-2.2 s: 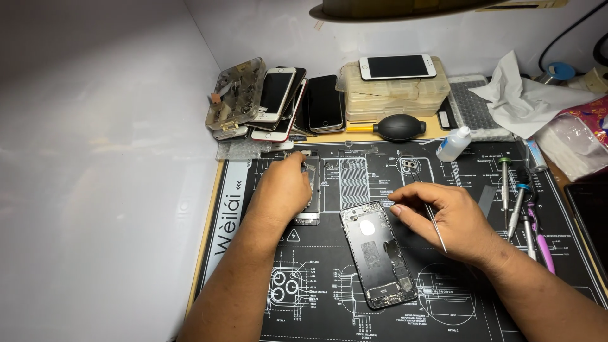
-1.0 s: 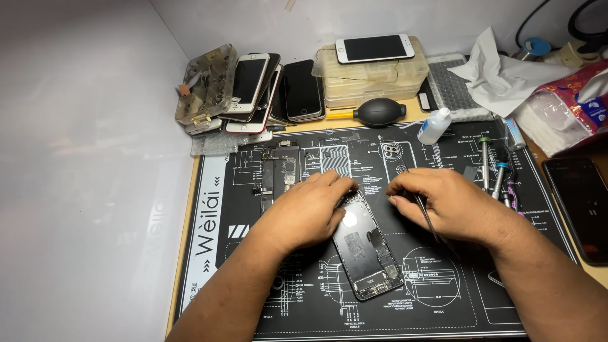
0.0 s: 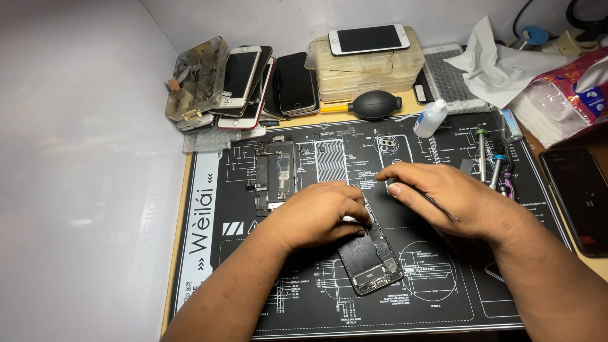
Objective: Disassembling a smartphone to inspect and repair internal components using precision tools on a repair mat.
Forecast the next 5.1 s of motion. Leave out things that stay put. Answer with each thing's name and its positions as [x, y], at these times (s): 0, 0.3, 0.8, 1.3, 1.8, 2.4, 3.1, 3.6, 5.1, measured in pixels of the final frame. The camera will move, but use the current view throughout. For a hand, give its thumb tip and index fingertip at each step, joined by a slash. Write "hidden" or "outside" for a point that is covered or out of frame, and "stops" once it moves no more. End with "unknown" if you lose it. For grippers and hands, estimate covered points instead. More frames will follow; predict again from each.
black metal tweezers: [429, 199] [425, 201] [424, 195] [423, 216] [414, 217] [413, 218] stops
right hand: [393, 191]/[379, 183] [390, 195]/[378, 184] [394, 189]/[386, 174] [393, 228]/[400, 236] [385, 228]/[401, 233] [386, 230]/[399, 234] stops

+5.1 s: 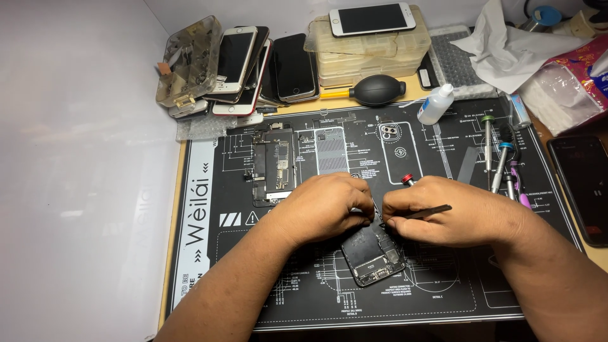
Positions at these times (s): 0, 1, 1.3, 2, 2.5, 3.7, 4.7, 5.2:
open phone back housing: [371, 243] [368, 241] [367, 239] [363, 223] [367, 215] [375, 210] stops
black metal tweezers: [418, 214] [443, 182] [444, 180] [431, 164] hidden hidden hidden hidden
red-capped precision screwdriver: [409, 181] [409, 181] [409, 181] [409, 181] [416, 185] [394, 163] [389, 177] [389, 179]
left hand: [365, 222]/[370, 219] [351, 268]/[382, 188] [342, 280]/[377, 193] [365, 261]/[344, 190] [383, 231]/[353, 183] [370, 243]/[357, 192] [370, 245]/[356, 192] [366, 241]/[367, 197]
right hand: [392, 225]/[403, 229] [410, 184]/[406, 187] [410, 180]/[404, 175] [426, 197]/[422, 174] [412, 192]/[430, 191] [397, 178]/[391, 131] [396, 185]/[381, 157] [402, 181]/[384, 152]

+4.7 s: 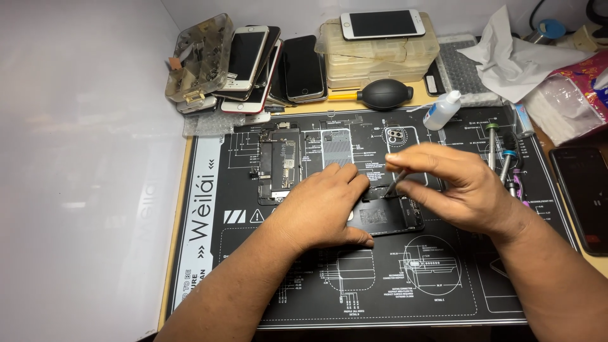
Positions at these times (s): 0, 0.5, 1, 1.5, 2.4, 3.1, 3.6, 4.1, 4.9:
open phone back housing: [378, 213] [378, 212] [379, 212] [379, 211] [379, 227] stops
red-capped precision screwdriver: [398, 179] [404, 179] [407, 175] [414, 163] [417, 128] [431, 128] [436, 166] [417, 171] [417, 173]
left hand: [372, 246]/[360, 194] [369, 242]/[370, 198] [368, 242]/[368, 200] [367, 241]/[370, 198] [350, 162]/[347, 145] [347, 161]/[356, 147] [361, 200]/[362, 185] [363, 216]/[363, 195] [359, 216]/[361, 197]
right hand: [402, 188]/[388, 159] [408, 183]/[391, 154] [402, 187]/[385, 153] [408, 179]/[403, 133] [396, 136]/[420, 122] [406, 136]/[429, 114] [416, 177]/[418, 141] [408, 185]/[405, 154] [408, 187]/[403, 155]

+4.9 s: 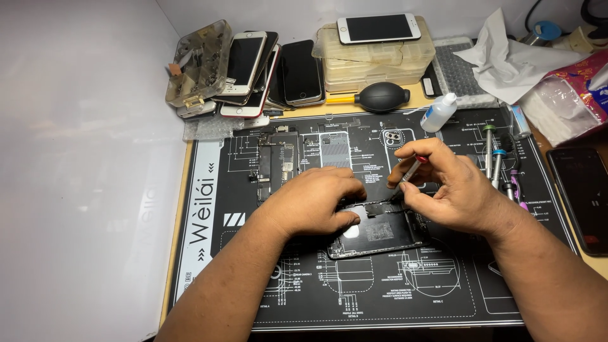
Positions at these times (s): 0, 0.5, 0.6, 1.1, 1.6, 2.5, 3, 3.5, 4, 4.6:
red-capped precision screwdriver: [409, 175] [404, 177] [403, 178] [403, 179] [400, 183] [402, 184] [403, 177] [411, 154] [406, 153] [421, 142]
left hand: [357, 218]/[359, 199] [357, 219]/[359, 200] [357, 218]/[358, 200] [356, 218]/[359, 200] [357, 219]/[361, 198] [357, 219]/[360, 199] [357, 219]/[360, 199] [368, 186]/[367, 175] [367, 183]/[364, 185] [353, 148]/[345, 150]
right hand: [406, 189]/[400, 157] [397, 194]/[386, 160] [396, 195]/[384, 158] [399, 196]/[384, 160] [407, 193]/[386, 163] [414, 190]/[390, 156] [408, 189]/[386, 150] [410, 165]/[417, 117] [403, 165]/[410, 120] [416, 154]/[427, 105]

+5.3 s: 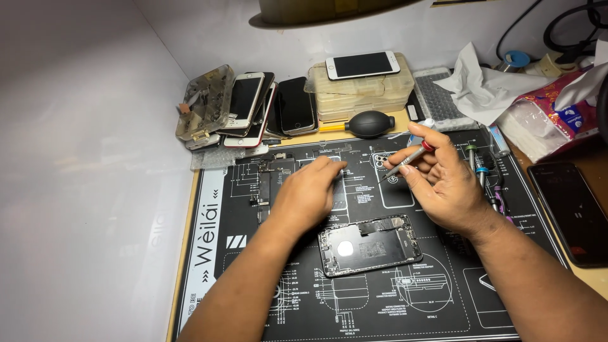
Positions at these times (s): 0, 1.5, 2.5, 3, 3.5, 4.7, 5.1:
open phone back housing: [370, 246] [374, 229] [373, 225] [377, 225] [389, 219] [374, 231] [383, 227]
red-capped precision screwdriver: [407, 161] [408, 171] [405, 172] [404, 173] [411, 168] [434, 202] [451, 196]
left hand: [324, 186]/[343, 164] [340, 256]/[349, 185] [341, 249]/[348, 181] [347, 254]/[353, 179] [381, 257]/[361, 179] [338, 226]/[332, 227] [346, 216]/[348, 221]
right hand: [402, 172]/[410, 129] [407, 181]/[406, 140] [405, 183]/[403, 142] [404, 182]/[404, 142] [403, 178]/[407, 142] [427, 209]/[439, 206] [445, 200]/[455, 203]

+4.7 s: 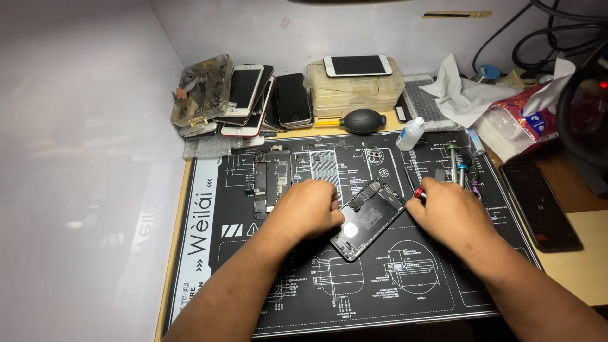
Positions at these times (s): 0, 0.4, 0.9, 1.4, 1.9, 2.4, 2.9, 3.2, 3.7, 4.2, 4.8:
red-capped precision screwdriver: [421, 194] [437, 188] [413, 224] [377, 234] [373, 230] [371, 229] [367, 227] [366, 226] [367, 226] [375, 230] [391, 228]
left hand: [336, 214]/[329, 216] [343, 204]/[343, 211] [338, 206]/[346, 209] [337, 214]/[346, 210] [336, 214]/[345, 210] [335, 214]/[345, 211] [335, 212]/[345, 210] [335, 213]/[344, 211] [335, 211]/[346, 210] [336, 213]/[346, 210] [330, 184]/[337, 182]
right hand: [416, 200]/[425, 198] [432, 192]/[440, 195] [410, 237]/[399, 221] [378, 242]/[375, 228] [376, 238]/[371, 225] [377, 237]/[372, 225] [370, 238]/[381, 243] [374, 236]/[380, 240] [375, 233]/[380, 238] [374, 235]/[377, 233] [386, 234]/[390, 230]

